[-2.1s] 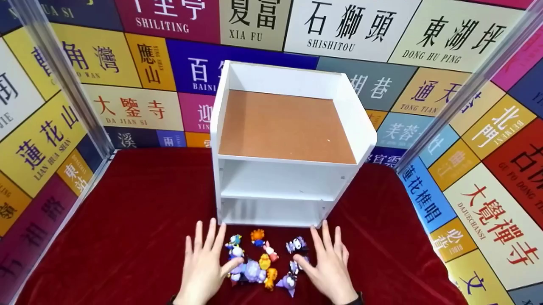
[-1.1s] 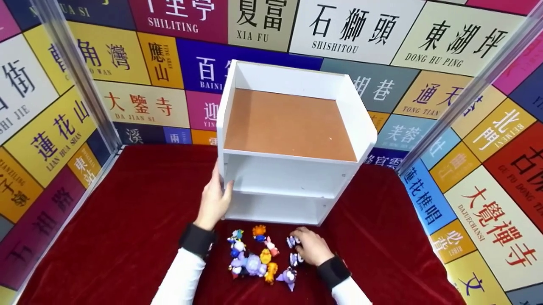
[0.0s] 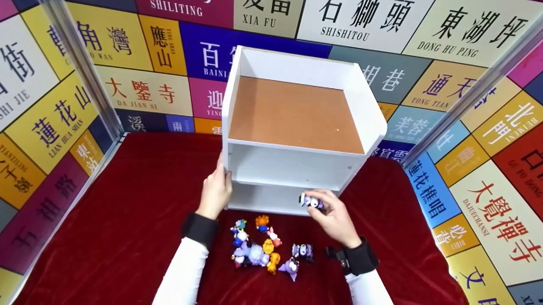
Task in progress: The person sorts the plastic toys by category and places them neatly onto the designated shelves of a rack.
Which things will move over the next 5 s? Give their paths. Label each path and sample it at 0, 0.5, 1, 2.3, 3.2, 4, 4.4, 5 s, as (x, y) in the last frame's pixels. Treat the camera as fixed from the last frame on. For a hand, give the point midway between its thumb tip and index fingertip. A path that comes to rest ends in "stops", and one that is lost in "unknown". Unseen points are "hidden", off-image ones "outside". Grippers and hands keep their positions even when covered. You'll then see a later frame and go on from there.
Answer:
black-eared Kuromi figurine with striped bow: (311, 202) (330, 186) (351, 148) (345, 131) stops
right hand: (311, 197) (333, 180) (354, 142) (353, 125) (351, 121) (355, 117) (368, 125) (327, 205)

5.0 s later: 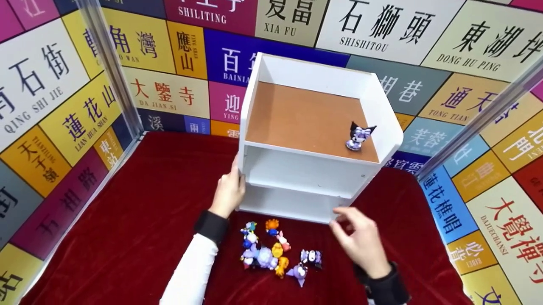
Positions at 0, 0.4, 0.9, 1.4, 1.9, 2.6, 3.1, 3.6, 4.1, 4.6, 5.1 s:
black-eared Kuromi figurine in purple dress: (311, 257) (311, 257) (310, 254) (309, 253) (307, 250) (310, 239) (316, 237) (324, 228) (331, 219) (335, 213) (335, 218)
right hand: (339, 212) (317, 244) (315, 252) (314, 252) (315, 249) (315, 231) (314, 228) (325, 219) (333, 218) (339, 206) (332, 210)

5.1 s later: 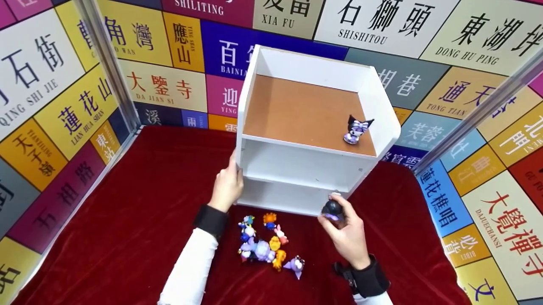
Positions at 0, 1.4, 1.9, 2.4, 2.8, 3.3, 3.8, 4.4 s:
black-eared Kuromi figurine in purple dress: (333, 210) (350, 143) (336, 119) (328, 121) stops
right hand: (329, 203) (358, 137) (339, 110) (331, 113) (327, 114) (327, 115) (327, 115) (335, 117)

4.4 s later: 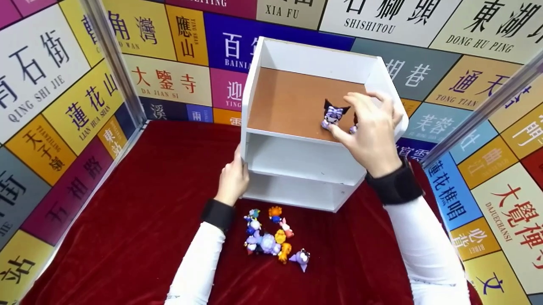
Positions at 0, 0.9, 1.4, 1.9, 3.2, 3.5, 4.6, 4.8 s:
purple-eared Kuromi figurine: (300, 258) (296, 256) (300, 256) (305, 251) (315, 222) (315, 215) (328, 211) (329, 207)
right hand: (341, 109) (293, 252) (304, 254) (305, 246) (316, 214) (320, 209) (324, 203) (330, 199)

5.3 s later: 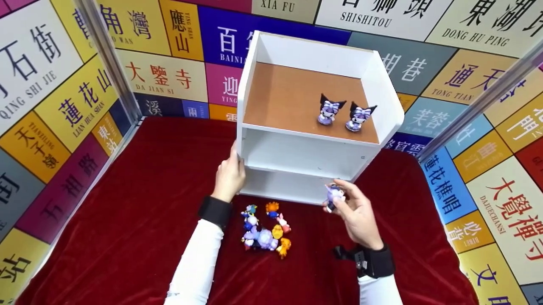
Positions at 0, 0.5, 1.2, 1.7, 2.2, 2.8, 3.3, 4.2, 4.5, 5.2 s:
purple-eared Kuromi figurine: (334, 196) (347, 195) (347, 162) (324, 130) (306, 111) (295, 112) stops
right hand: (337, 186) (344, 181) (358, 148) (329, 129) (314, 108) (301, 112) (303, 114) (308, 116) (311, 121) (278, 186)

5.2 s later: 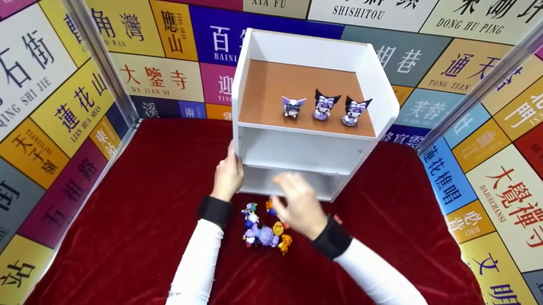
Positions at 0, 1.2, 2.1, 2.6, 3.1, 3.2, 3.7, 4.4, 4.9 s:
lavender bunny-costume figurine: (266, 236) (265, 231) (289, 196) (293, 187) (289, 185) (290, 185) (293, 157) (277, 105) (270, 96)
right hand: (276, 183) (271, 228) (293, 193) (295, 182) (301, 171) (300, 171) (305, 145) (289, 91) (277, 85)

